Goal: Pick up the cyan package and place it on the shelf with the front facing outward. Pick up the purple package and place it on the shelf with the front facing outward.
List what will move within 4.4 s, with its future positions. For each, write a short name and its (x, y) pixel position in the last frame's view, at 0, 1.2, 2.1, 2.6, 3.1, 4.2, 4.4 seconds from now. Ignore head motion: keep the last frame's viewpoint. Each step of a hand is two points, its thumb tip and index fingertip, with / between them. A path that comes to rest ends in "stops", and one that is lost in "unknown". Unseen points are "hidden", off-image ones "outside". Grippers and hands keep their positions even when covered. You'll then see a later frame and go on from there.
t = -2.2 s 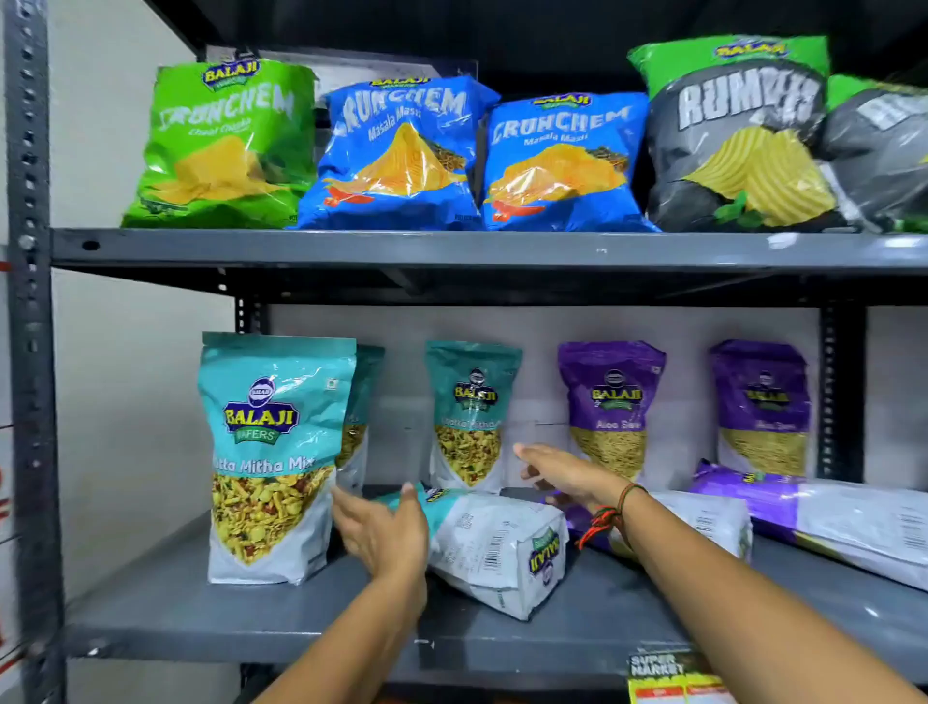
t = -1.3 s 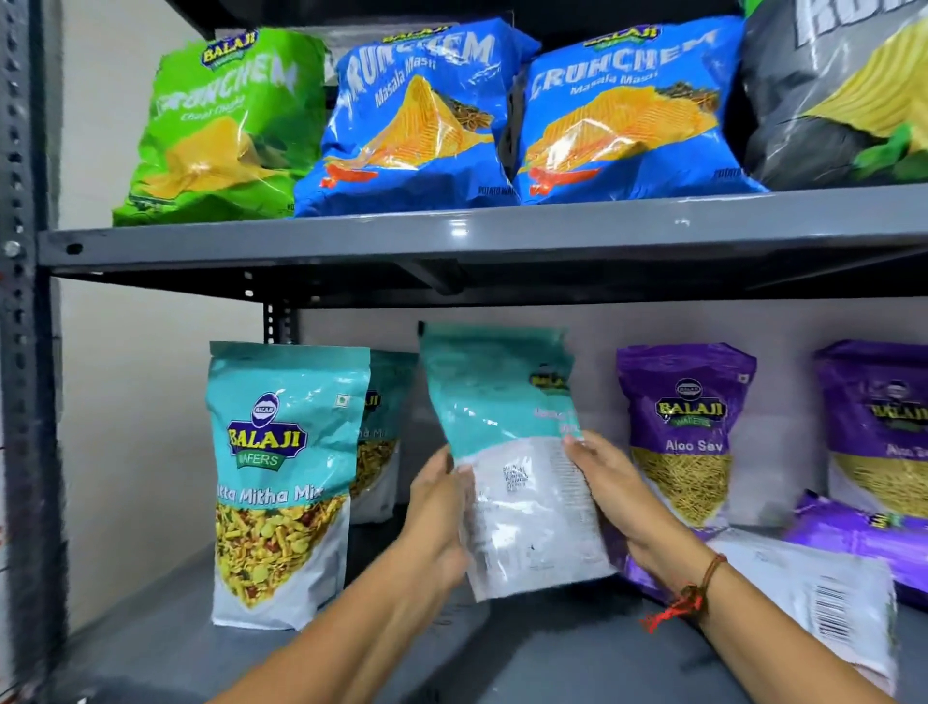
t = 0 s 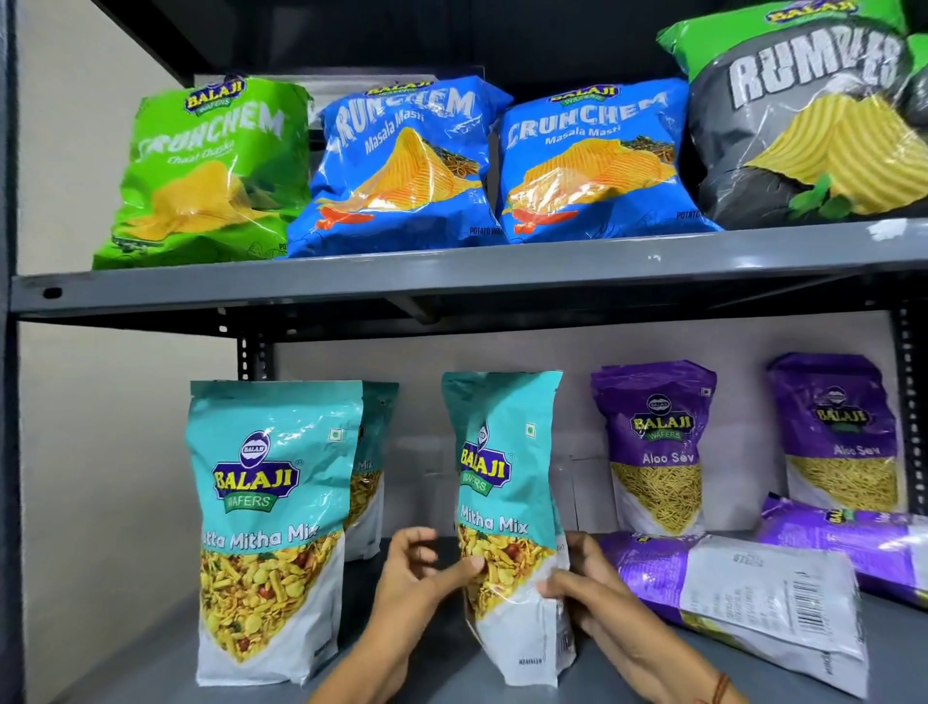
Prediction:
cyan Balaji snack pouch: (508, 525) (488, 517) (449, 508) stops
purple Aloo Sev pouch: (732, 598) (732, 598) (740, 586) (734, 491) (734, 506) (717, 503) (716, 506)
left hand: (486, 570)/(448, 540) (506, 620)/(435, 520) (738, 606)/(738, 593) (683, 525)/(693, 500) (682, 527)/(714, 547) (775, 612)/(681, 548) (779, 602)/(652, 528)
right hand: (537, 603)/(539, 548) (531, 574)/(527, 558) (746, 546)/(734, 558) (780, 530)/(789, 497) (804, 660)/(769, 540) (784, 568)/(758, 550) (798, 568)/(773, 536)

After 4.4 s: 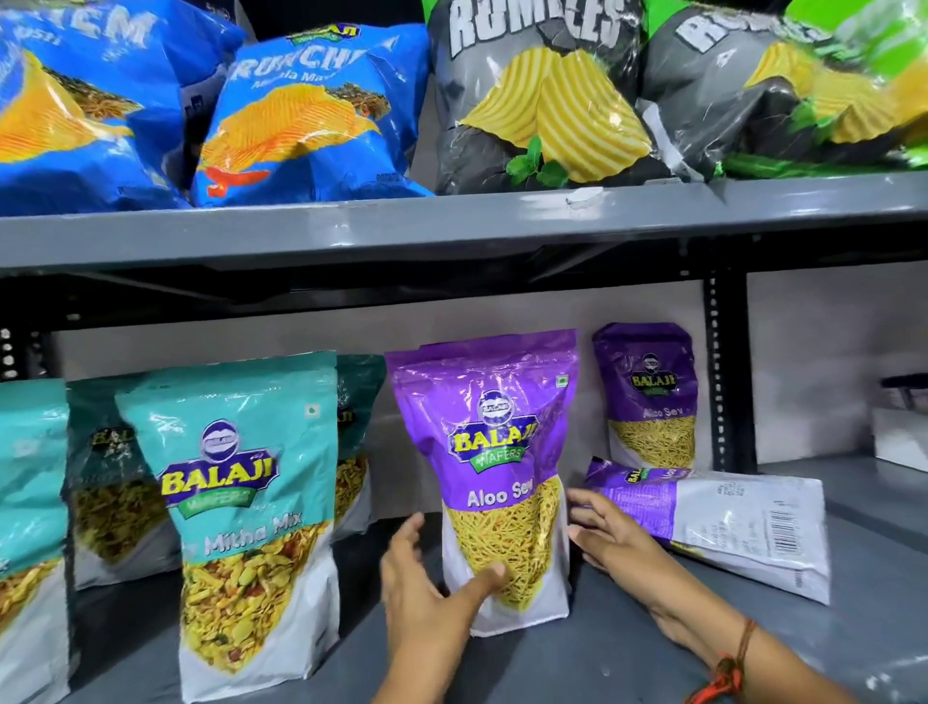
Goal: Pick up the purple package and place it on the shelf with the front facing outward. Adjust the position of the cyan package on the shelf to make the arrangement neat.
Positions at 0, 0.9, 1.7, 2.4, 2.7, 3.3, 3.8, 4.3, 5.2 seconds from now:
purple Aloo Sev pouch: (496, 482) (510, 474) (510, 474) (510, 474) (510, 474) (510, 474) (510, 474) (510, 474) (527, 474)
purple Aloo Sev pouch: (718, 520) (675, 531) (682, 460) (696, 464) (693, 457) (682, 451) (708, 448) (731, 444) (731, 444)
left hand: (510, 577)/(434, 509) (756, 554)/(743, 522) (653, 458)/(693, 468) (727, 491)/(682, 482) (760, 518)/(697, 480) (781, 539)/(712, 498) (842, 535)/(726, 476) (564, 560)/(435, 476) (557, 593)/(475, 511)
right hand: (569, 534)/(551, 505) (761, 474)/(744, 491) (788, 518)/(820, 474) (802, 544)/(765, 476) (812, 520)/(779, 493) (798, 554)/(752, 488) (871, 525)/(799, 434) (575, 554)/(588, 470) (560, 585)/(569, 483)

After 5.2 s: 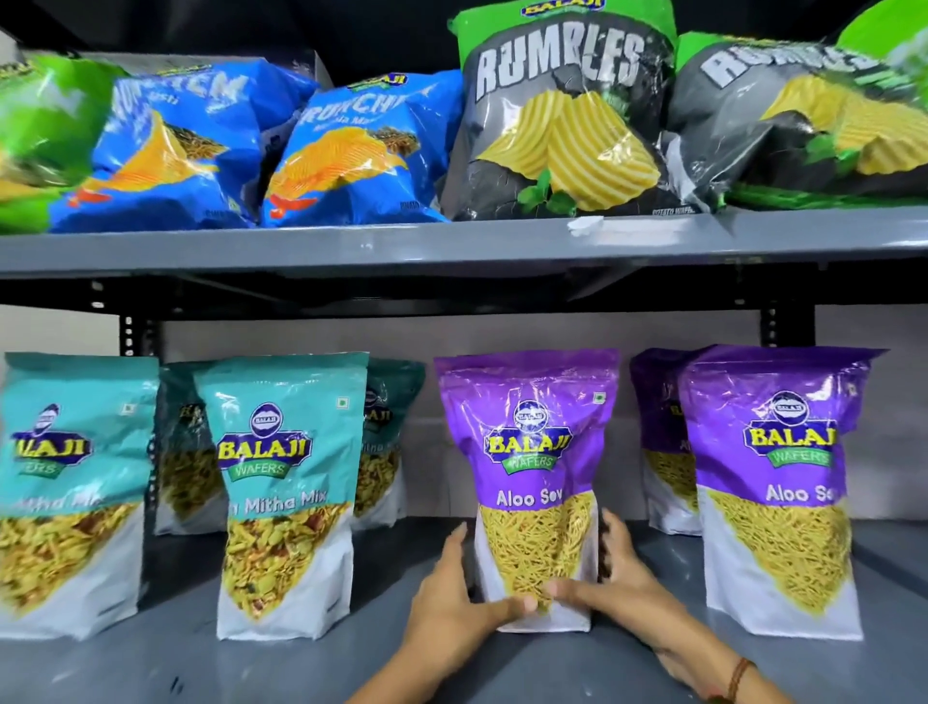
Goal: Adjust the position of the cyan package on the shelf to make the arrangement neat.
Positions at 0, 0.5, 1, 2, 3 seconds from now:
cyan Balaji snack pouch: (284, 494) (284, 494) (313, 495) (331, 487) (331, 487)
cyan Balaji snack pouch: (72, 494) (72, 494) (72, 494) (100, 493) (126, 486)
left hand: (539, 606)/(478, 519) (282, 541)/(177, 464) (249, 609)/(246, 532) outside/(16, 529) (26, 588)/(33, 528)
right hand: (543, 598)/(574, 504) (345, 556)/(379, 475) (259, 629)/(336, 544) (36, 630)/(151, 535) (88, 599)/(156, 538)

